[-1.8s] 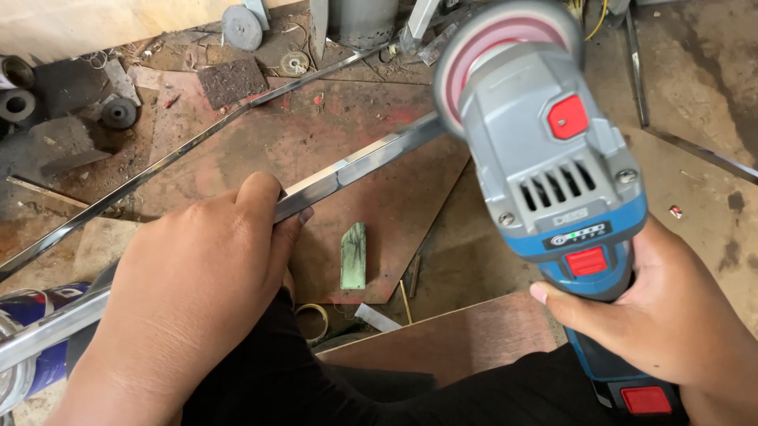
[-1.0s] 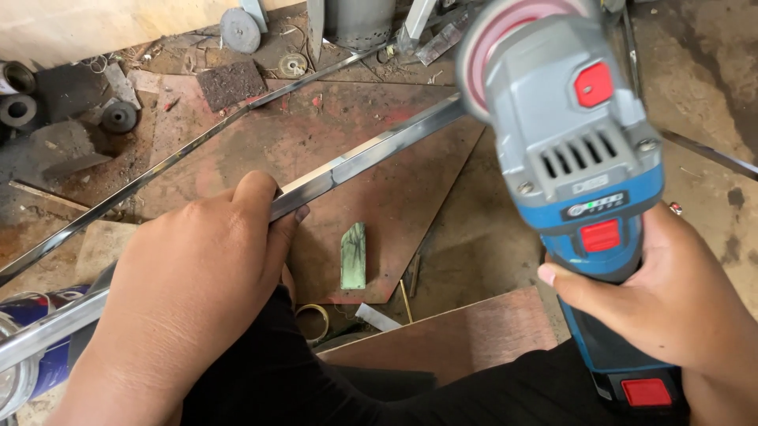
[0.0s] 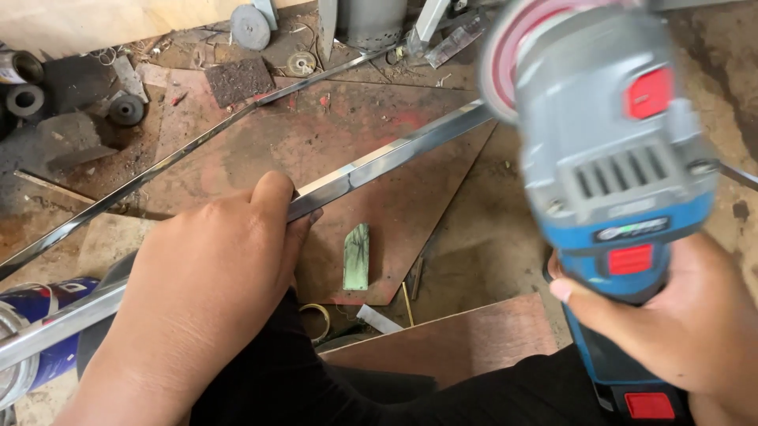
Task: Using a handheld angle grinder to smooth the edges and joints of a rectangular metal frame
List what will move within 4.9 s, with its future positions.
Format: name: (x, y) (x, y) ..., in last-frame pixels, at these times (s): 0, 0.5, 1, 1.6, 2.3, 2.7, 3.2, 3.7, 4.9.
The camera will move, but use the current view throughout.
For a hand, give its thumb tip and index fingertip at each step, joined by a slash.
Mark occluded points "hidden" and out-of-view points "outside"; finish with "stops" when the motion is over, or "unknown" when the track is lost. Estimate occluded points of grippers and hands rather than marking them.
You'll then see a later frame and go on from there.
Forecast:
blue and grey angle grinder: (621, 183) (477, 256) (529, 226) (511, 229) (502, 237) (543, 211) (579, 193) (605, 179) (498, 247)
right hand: (557, 284)/(565, 247) (503, 331)/(512, 258) (521, 308)/(528, 247) (515, 309)/(523, 245) (514, 313)/(524, 246) (532, 299)/(543, 234) (551, 289)/(571, 220) (566, 279)/(589, 229) (511, 324)/(527, 250)

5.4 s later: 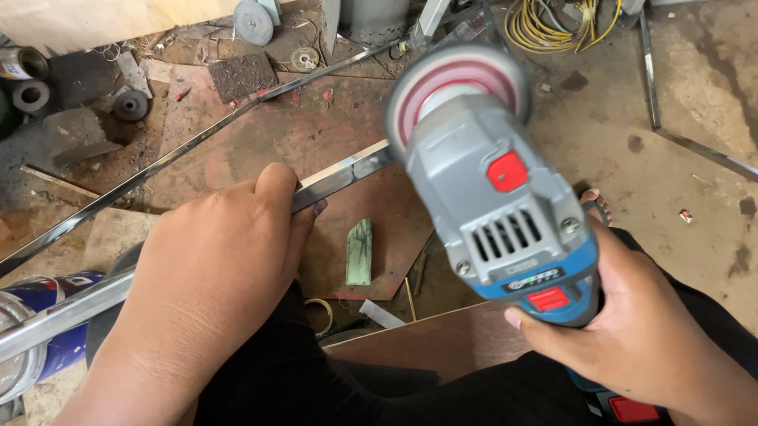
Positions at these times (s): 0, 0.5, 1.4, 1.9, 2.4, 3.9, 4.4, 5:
blue and grey angle grinder: (507, 237) (546, 208) (516, 221) (487, 233) (530, 204) outside (734, 140) (736, 144)
rectangular metal frame: (329, 181) (332, 179) (329, 179) (328, 181) (326, 180) (373, 171) (387, 186) (383, 197)
left hand: (303, 218)/(263, 221) (304, 213)/(263, 218) (303, 214)/(263, 218) (304, 217)/(262, 221) (299, 216)/(260, 218) (312, 224)/(284, 224) (343, 242)/(306, 238) (327, 250)/(311, 206)
right hand: (516, 314)/(527, 248) (527, 298)/(545, 228) (513, 304)/(523, 232) (494, 313)/(497, 233) (517, 294)/(532, 220) (664, 272)/(654, 243) (664, 249)/(672, 240) (702, 233)/(675, 265)

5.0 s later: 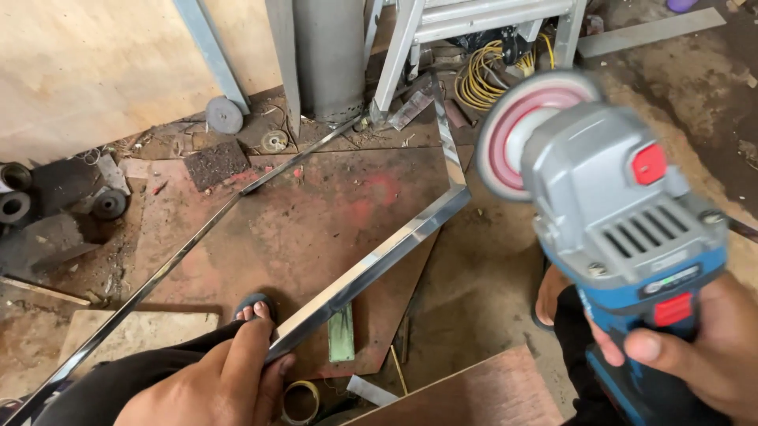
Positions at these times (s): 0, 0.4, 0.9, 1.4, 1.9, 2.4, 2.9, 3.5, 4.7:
blue and grey angle grinder: (634, 234) (629, 240) (604, 256) (593, 256) (594, 253) (622, 249) (589, 264) (592, 256) (585, 255)
left hand: (282, 360)/(265, 314) (288, 366)/(267, 315) (284, 365)/(267, 315) (286, 365)/(270, 320) (285, 363)/(272, 325) (283, 366)/(273, 318) (286, 364)/(273, 329) (286, 362)/(270, 340) (286, 361)/(269, 340)
right hand: (616, 329)/(612, 348) (666, 321)/(612, 340) (644, 338)/(590, 318) (628, 329)/(582, 318) (626, 330)/(576, 296) (652, 324)/(604, 325) (628, 344)/(574, 304) (624, 329)/(581, 304) (620, 333)/(572, 295)

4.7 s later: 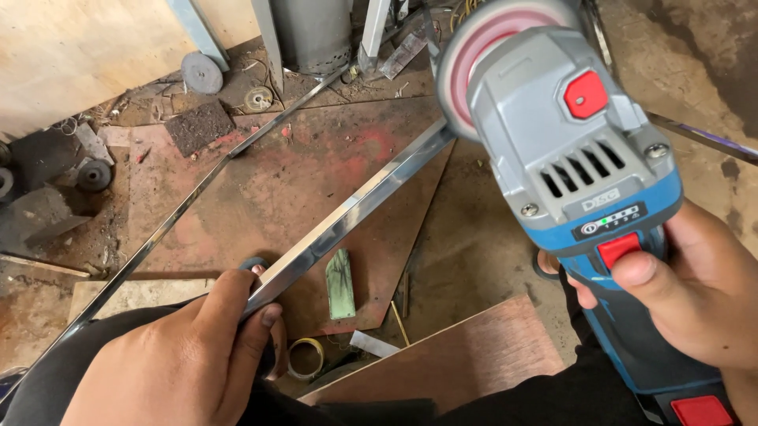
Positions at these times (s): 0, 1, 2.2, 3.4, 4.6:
blue and grey angle grinder: (586, 187) (564, 199) (551, 210) (555, 208) (517, 236)
left hand: (266, 319)/(248, 299) (265, 318)/(248, 295) (268, 317)/(241, 310) (267, 318)/(233, 319) (269, 317)/(239, 309)
right hand: (623, 268)/(570, 234) (608, 276)/(568, 245) (595, 285)/(561, 244) (597, 286)/(559, 247) (573, 314)/(534, 248)

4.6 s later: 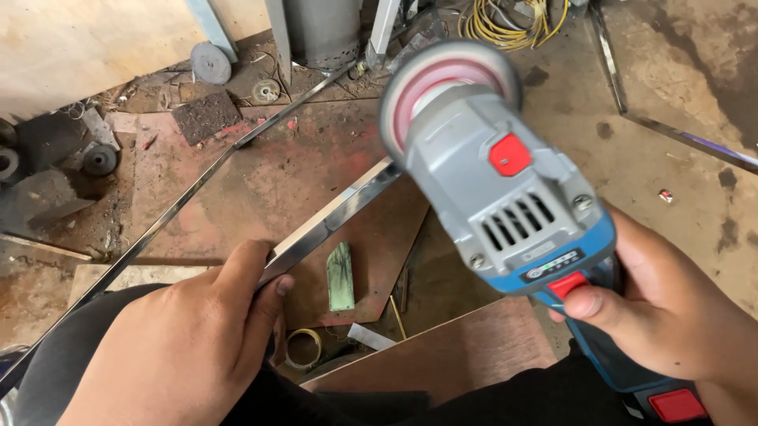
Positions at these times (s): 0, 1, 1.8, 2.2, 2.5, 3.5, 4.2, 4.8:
blue and grey angle grinder: (521, 225) (527, 235) (518, 242) (523, 232) (468, 268) (474, 263) (573, 192) (623, 173)
right hand: (573, 298)/(537, 238) (574, 305)/(544, 249) (574, 316)/(532, 241) (573, 308)/(538, 247) (534, 349)/(495, 260) (538, 340)/(487, 250) (605, 267)/(557, 245) (647, 243)/(596, 234)

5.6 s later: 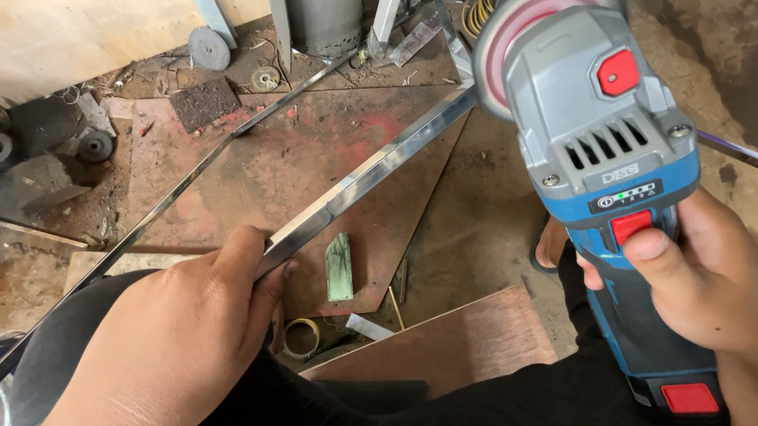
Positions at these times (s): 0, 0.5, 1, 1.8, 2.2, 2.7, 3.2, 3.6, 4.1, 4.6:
blue and grey angle grinder: (610, 168) (646, 168) (607, 168) (590, 181) (574, 189) (553, 205) (532, 211) (513, 218) (487, 238) (449, 259)
left hand: (277, 280)/(244, 276) (285, 280)/(244, 281) (282, 280)/(244, 280) (281, 278)/(244, 278) (280, 277)/(246, 277) (280, 274)/(244, 276) (284, 270)/(243, 277) stops
right hand: (632, 237)/(592, 226) (661, 239)/(602, 267) (634, 240)/(588, 230) (617, 256)/(575, 229) (607, 265)/(568, 222) (590, 278)/(558, 244) (579, 286)/(549, 237) (565, 292)/(533, 230) (543, 310)/(494, 213) (520, 342)/(482, 257)

